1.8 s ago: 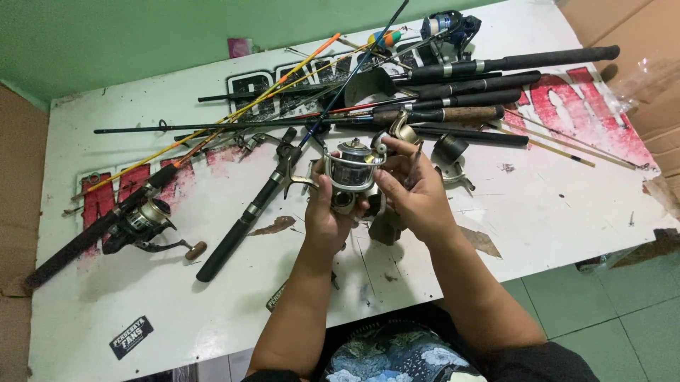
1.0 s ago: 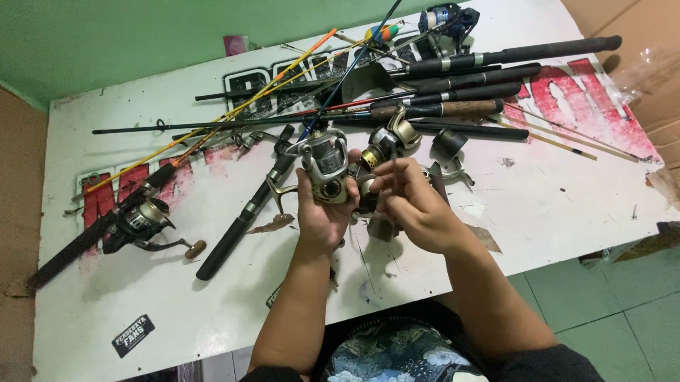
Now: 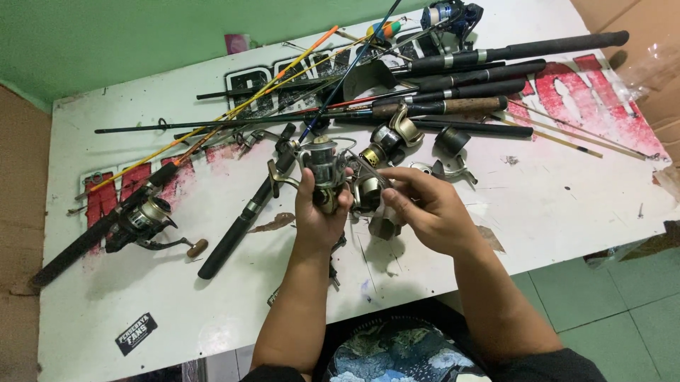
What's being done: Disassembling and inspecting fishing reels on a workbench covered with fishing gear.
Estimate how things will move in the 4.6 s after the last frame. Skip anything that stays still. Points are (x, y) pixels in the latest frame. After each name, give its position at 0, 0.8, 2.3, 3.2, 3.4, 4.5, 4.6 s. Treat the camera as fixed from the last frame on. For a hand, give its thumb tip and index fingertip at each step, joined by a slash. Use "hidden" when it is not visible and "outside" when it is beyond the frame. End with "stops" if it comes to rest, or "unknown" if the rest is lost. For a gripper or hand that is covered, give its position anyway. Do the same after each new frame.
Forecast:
thin metal tool: (374, 173) (367, 184) (373, 187) (368, 187) (365, 187) (367, 192) (367, 192)
left hand: (298, 170)/(327, 157) (294, 172)/(325, 167) (301, 170)/(313, 156) (293, 172)/(308, 156) (296, 172)/(309, 158) (302, 177)/(312, 167) (302, 175)/(315, 166)
right hand: (387, 193)/(378, 172) (389, 200)/(376, 186) (392, 196)/(376, 191) (389, 199)/(372, 192) (386, 199)/(370, 195) stops

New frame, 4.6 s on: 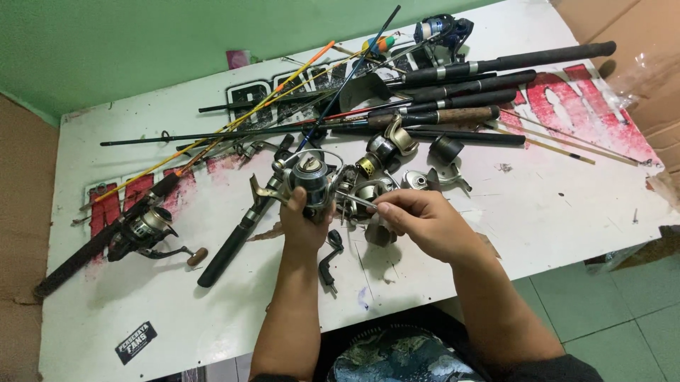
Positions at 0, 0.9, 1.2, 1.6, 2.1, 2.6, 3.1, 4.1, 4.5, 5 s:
silver spinning reel with wire bail: (309, 179) (331, 184) (326, 184) (313, 178) (310, 176) (304, 180) (301, 180) (307, 175) stops
thin metal tool: (361, 201) (364, 181) (360, 184) (363, 189) (357, 197) (358, 202) (353, 200) (355, 195) (348, 194) (352, 184)
left hand: (298, 185)/(311, 175) (302, 179)/(314, 168) (302, 181)/(312, 152) (292, 180)/(298, 158) (297, 182)/(295, 156) (305, 186)/(286, 157) (302, 185)/(281, 157) (308, 181)/(290, 155) (310, 179)/(287, 153) (313, 176)/(287, 158)
right hand: (382, 208)/(368, 206) (378, 194)/(368, 187) (369, 199)/(362, 186) (382, 204)/(369, 192) (380, 207)/(364, 203) (384, 205)/(368, 212) (372, 217)/(357, 209) (373, 209)/(359, 204) (368, 203)/(357, 218) (372, 201)/(364, 185)

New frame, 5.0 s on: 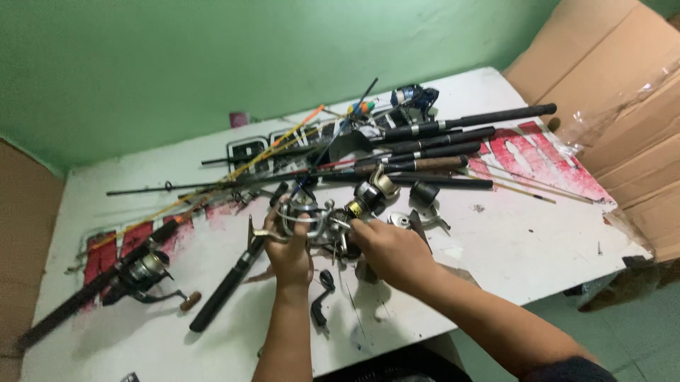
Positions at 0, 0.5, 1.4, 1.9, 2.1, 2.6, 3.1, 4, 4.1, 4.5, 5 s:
thin metal tool: (341, 223) (342, 229) (340, 235) (336, 232) (339, 227) (339, 225) (339, 230) (340, 236) stops
left hand: (306, 217)/(282, 202) (280, 217)/(280, 207) (287, 222)/(279, 203) (290, 223)/(278, 205) (290, 218)/(278, 199) (296, 217)/(283, 202) (296, 220)/(282, 202) (285, 221)/(280, 202) (286, 221)/(280, 202) (286, 222)/(279, 204) (290, 225)/(275, 206)
right hand: (360, 238)/(352, 224) (362, 243)/(349, 232) (363, 234)/(346, 241) (358, 246)/(347, 237) (360, 241)/(355, 231) (357, 237)/(356, 229) (355, 243)/(344, 236) (364, 240)/(346, 240) (363, 240)/(345, 240) (363, 240)/(347, 244) (359, 241)/(342, 251)

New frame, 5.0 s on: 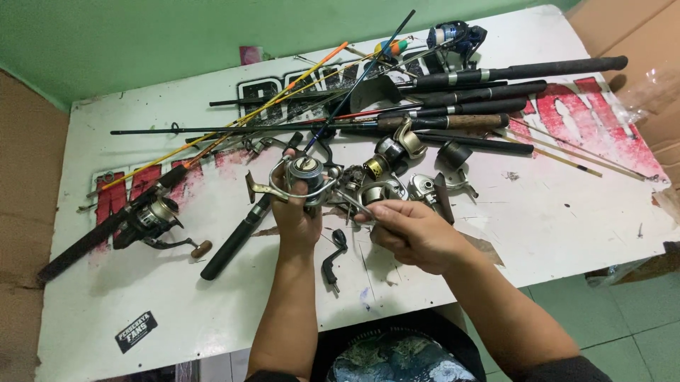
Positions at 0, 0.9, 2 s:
right hand: (377, 206)/(358, 215) (372, 210)/(369, 195) (381, 222)/(367, 203)

